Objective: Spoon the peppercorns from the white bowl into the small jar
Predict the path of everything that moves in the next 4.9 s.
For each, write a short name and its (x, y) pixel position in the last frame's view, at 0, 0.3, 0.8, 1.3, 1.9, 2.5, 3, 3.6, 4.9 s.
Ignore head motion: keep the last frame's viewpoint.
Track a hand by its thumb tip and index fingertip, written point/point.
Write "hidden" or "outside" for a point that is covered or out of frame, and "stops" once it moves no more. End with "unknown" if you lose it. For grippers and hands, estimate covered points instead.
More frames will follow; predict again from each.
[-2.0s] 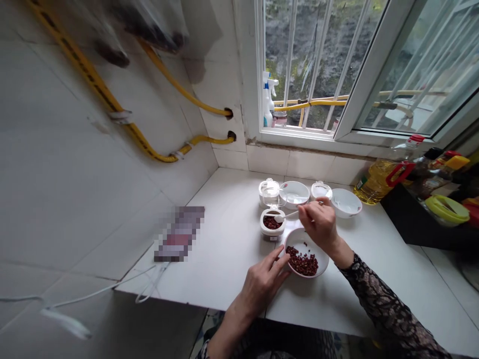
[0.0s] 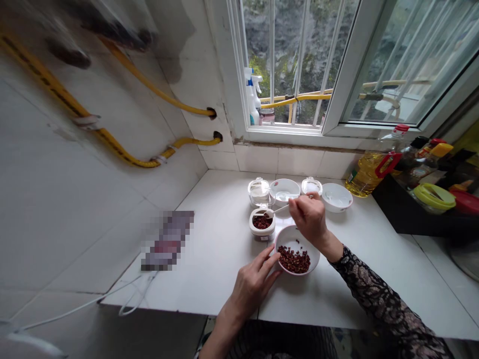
small white plastic spoon: (281, 208) (286, 214) (297, 237) (303, 234) (296, 228) (287, 215) (293, 237) (300, 232) (296, 226)
right hand: (289, 201)/(293, 216) (295, 207)/(297, 221) (298, 228)/(310, 243) (306, 219)/(316, 236) (302, 210)/(309, 227) (296, 206)/(300, 220) (295, 225)/(305, 240) (305, 218)/(313, 234) (303, 209)/(311, 226)

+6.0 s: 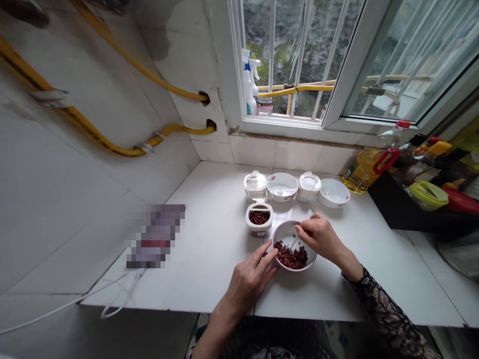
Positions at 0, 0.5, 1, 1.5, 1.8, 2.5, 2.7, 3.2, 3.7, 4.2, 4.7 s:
small white plastic spoon: (296, 234) (301, 231) (298, 231) (299, 229) (295, 232) (299, 227) (291, 211) (289, 208) (288, 233) (296, 228) (297, 227)
right hand: (297, 224)/(309, 240) (304, 217)/(317, 233) (300, 219)/(309, 235) (303, 216)/(312, 233) (296, 220)/(305, 236) (303, 211)/(310, 228) (300, 196)/(304, 213) (300, 199)/(302, 215) (290, 220)/(299, 235) (301, 213)/(308, 230) (302, 210)/(311, 227)

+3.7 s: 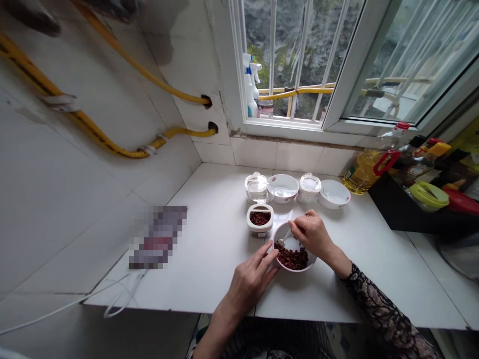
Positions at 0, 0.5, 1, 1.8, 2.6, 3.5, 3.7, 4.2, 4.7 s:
small white plastic spoon: (288, 233) (296, 228) (297, 227) (287, 208) (295, 230) (287, 209) (275, 208) (304, 224) (302, 232)
right hand: (290, 221)/(299, 236) (302, 214)/(308, 230) (302, 211)/(312, 228) (297, 199)/(301, 214) (299, 216)/(307, 232) (297, 194)/(301, 211) (280, 201)/(286, 214) (304, 215)/(314, 229) (302, 224)/(316, 239)

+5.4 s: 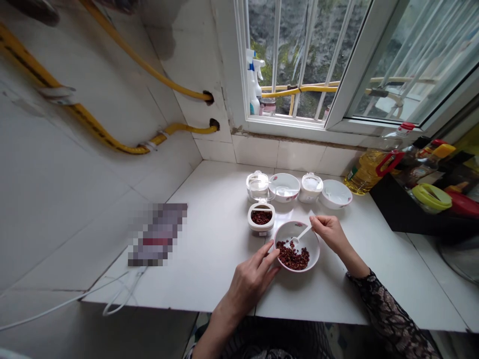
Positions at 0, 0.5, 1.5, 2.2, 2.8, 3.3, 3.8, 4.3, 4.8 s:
small white plastic spoon: (305, 231) (281, 207) (302, 232) (302, 234) (300, 219) (282, 210) (295, 232) (300, 231) (303, 231)
right hand: (308, 217)/(317, 233) (288, 198)/(292, 214) (302, 223)/(315, 237) (305, 218)/(311, 236) (307, 203)/(311, 220) (288, 205)/(291, 217) (296, 221)/(304, 235) (305, 216)/(311, 233) (307, 216)/(313, 232)

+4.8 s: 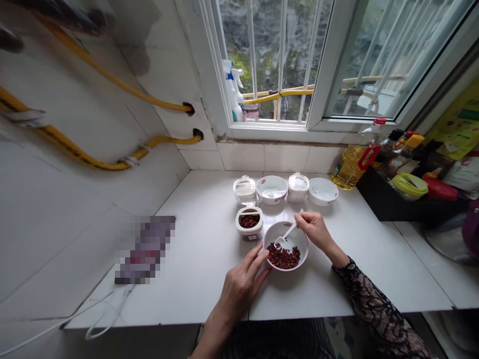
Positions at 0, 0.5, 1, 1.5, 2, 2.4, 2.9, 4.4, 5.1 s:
small white plastic spoon: (290, 229) (290, 230) (290, 229) (291, 228) (266, 206) (277, 213) (279, 234) (286, 223) (273, 212)
right hand: (293, 214)/(301, 230) (293, 214)/(301, 230) (294, 214)/(300, 230) (294, 214)/(301, 230) (273, 195)/(280, 212) (286, 203)/(292, 219) (280, 222)/(291, 235) (290, 207)/(299, 223) (283, 200)/(288, 216)

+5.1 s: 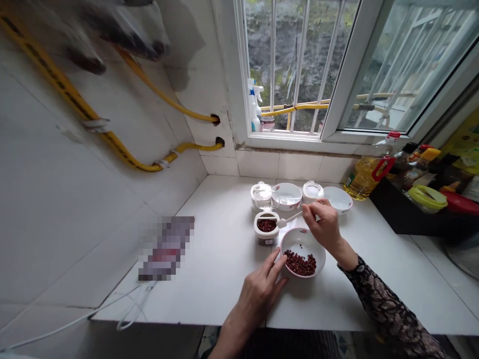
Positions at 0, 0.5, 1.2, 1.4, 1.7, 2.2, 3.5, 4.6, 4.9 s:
small white plastic spoon: (293, 217) (301, 241) (304, 236) (304, 235) (303, 230) (281, 222) (301, 237) (302, 235) (301, 229)
right hand: (304, 206)/(308, 222) (299, 228)/(313, 242) (306, 221)/(315, 236) (307, 219)/(315, 234) (307, 214)/(314, 230) (283, 219)/(287, 226) (304, 220)/(317, 236) (306, 218)/(314, 235) (306, 213)/(313, 230)

